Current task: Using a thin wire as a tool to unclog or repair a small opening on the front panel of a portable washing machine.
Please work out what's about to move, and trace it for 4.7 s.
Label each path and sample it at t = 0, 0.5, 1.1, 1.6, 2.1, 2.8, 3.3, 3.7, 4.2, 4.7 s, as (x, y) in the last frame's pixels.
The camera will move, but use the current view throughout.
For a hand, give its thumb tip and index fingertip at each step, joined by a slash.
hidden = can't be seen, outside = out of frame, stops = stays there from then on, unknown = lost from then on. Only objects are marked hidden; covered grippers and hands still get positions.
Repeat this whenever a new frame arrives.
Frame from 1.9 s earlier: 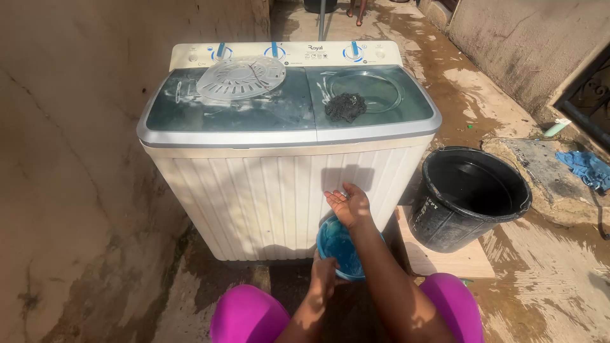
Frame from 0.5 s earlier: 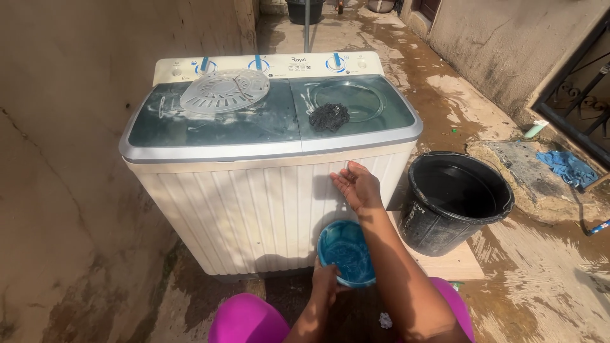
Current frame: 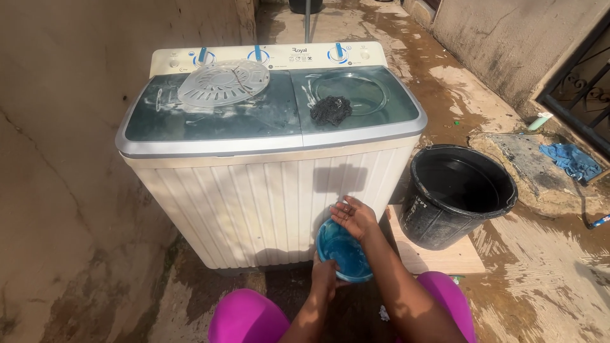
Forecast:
blue plastic bowl: (345, 250) (353, 247) (362, 255) (357, 249) (358, 247) (363, 246) (354, 243) (352, 243) (351, 246) (356, 250)
left hand: (336, 264)/(322, 246) (342, 266)/(322, 247) (349, 268)/(334, 248) (347, 264)/(329, 245) (346, 263)/(329, 242) (345, 260)/(330, 242) (338, 260)/(321, 242) (336, 261)/(325, 243) (339, 263)/(319, 243) (342, 268)/(323, 248)
right hand: (349, 199)/(343, 199) (358, 241)/(353, 246) (366, 221)/(364, 216) (372, 179)/(366, 173) (356, 219)/(351, 217) (338, 195)/(328, 190) (307, 183)/(301, 184) (326, 204)/(322, 202) (352, 234)/(349, 239) (350, 237)/(350, 244)

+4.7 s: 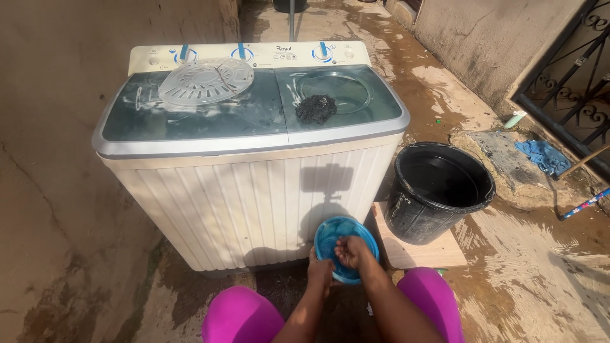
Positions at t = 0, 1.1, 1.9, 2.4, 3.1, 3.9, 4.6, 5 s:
left hand: (332, 265)/(312, 246) (334, 263)/(313, 243) (338, 265)/(325, 244) (339, 262)/(320, 242) (338, 261)/(318, 242) (333, 261)/(321, 245) (329, 260)/(311, 242) (328, 258)/(307, 243)
right hand: (339, 235)/(339, 242) (352, 195)/(348, 200) (343, 217)/(351, 226) (375, 153)/(374, 159) (354, 188)/(351, 193) (327, 225)/(334, 235) (268, 175)/(262, 178) (295, 200)/(289, 202)

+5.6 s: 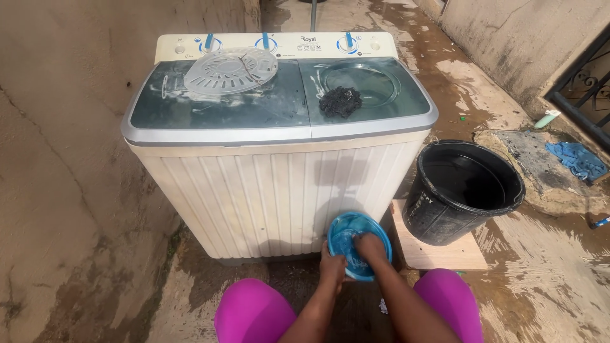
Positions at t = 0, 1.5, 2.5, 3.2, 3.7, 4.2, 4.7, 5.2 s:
blue plastic bowl: (358, 246) (351, 243) (349, 244) (350, 244) (355, 243) (358, 252) (353, 261) (378, 251)
left hand: (344, 259)/(326, 240) (339, 259)/(320, 242) (341, 260)/(326, 244) (340, 258)/(319, 242) (342, 258)/(329, 241) (345, 267)/(331, 250) (340, 279)/(331, 264) (350, 263)/(349, 260)
right hand: (352, 235)/(358, 242) (343, 220)/(339, 226) (314, 156)/(307, 164) (314, 195)/(315, 195) (353, 232)/(350, 229) (367, 272)/(365, 267) (371, 311)/(364, 291) (400, 292)/(394, 285)

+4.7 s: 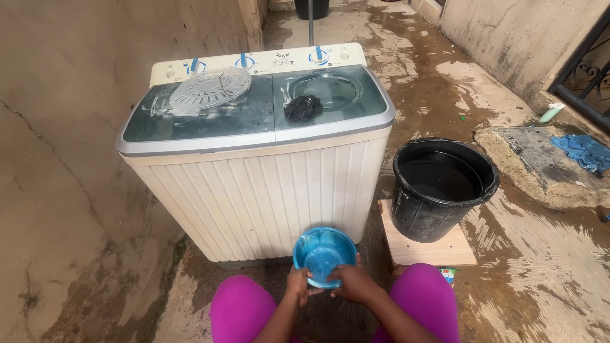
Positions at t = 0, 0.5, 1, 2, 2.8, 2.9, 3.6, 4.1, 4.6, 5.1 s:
blue plastic bowl: (325, 256) (343, 245) (394, 206) (451, 176) (447, 183) stops
left hand: (311, 273)/(306, 260) (313, 255)/(319, 255) (368, 226)/(348, 205) (442, 205)/(437, 178) (439, 211)/(431, 186) (440, 212)/(431, 186) (431, 224)/(425, 192) (348, 188)/(344, 169) (246, 108)/(245, 93) (239, 95)/(240, 99)
right hand: (331, 299)/(327, 282) (358, 281)/(353, 274) (406, 245)/(400, 237) (465, 206)/(457, 197) (458, 207)/(452, 198) (455, 207)/(451, 198) (437, 225)/(443, 191) (358, 181)/(357, 170) (307, 166)/(304, 161) (312, 175)/(309, 172)

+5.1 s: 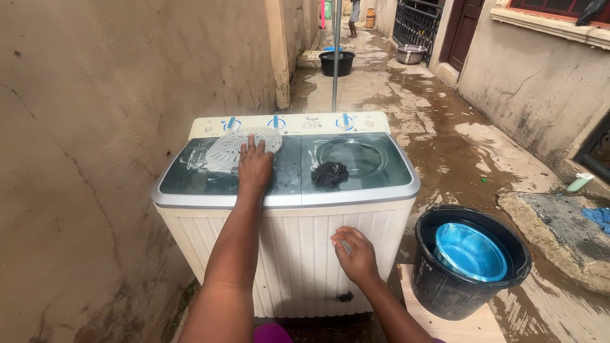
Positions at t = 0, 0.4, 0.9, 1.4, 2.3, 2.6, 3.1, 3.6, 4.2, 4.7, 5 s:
thin dark wire: hidden hidden (298, 186) (346, 294) (372, 282) (376, 253) (382, 234) (379, 240) (375, 248) (371, 249) (370, 250)
left hand: (267, 157)/(268, 161) (265, 151)/(272, 148) (287, 184)/(292, 178) (346, 316)/(354, 313) outside outside/(381, 336) outside outside outside stops
right hand: (335, 243)/(332, 239) (340, 239)/(338, 236) (336, 227)/(334, 223) (355, 261)/(339, 260) (378, 290)/(371, 274) (378, 248)/(373, 243) (383, 234)/(387, 223) (381, 237)/(381, 229) (376, 240)/(376, 232) (371, 240)/(371, 235) (370, 240)/(371, 235)

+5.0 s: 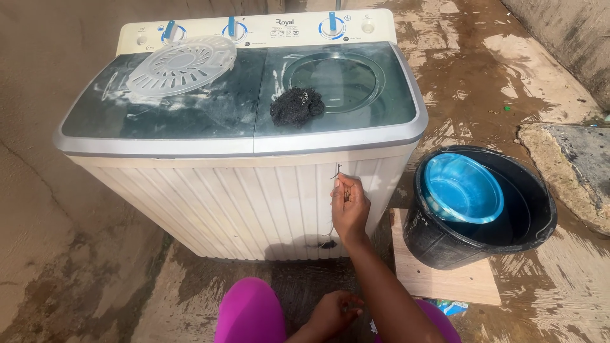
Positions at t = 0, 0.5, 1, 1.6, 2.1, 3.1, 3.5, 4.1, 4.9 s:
thin dark wire: (336, 193) (337, 192) (335, 192) (339, 194) (335, 194) (335, 192) (367, 194) (355, 197) (353, 199)
right hand: (335, 183)/(337, 177) (336, 185)/(338, 176) (334, 184)/(336, 176) (339, 184)/(340, 176) (333, 187)/(334, 178) (336, 183)/(338, 174) (368, 191)/(368, 182) (355, 185)/(359, 178) (357, 183)/(358, 180)

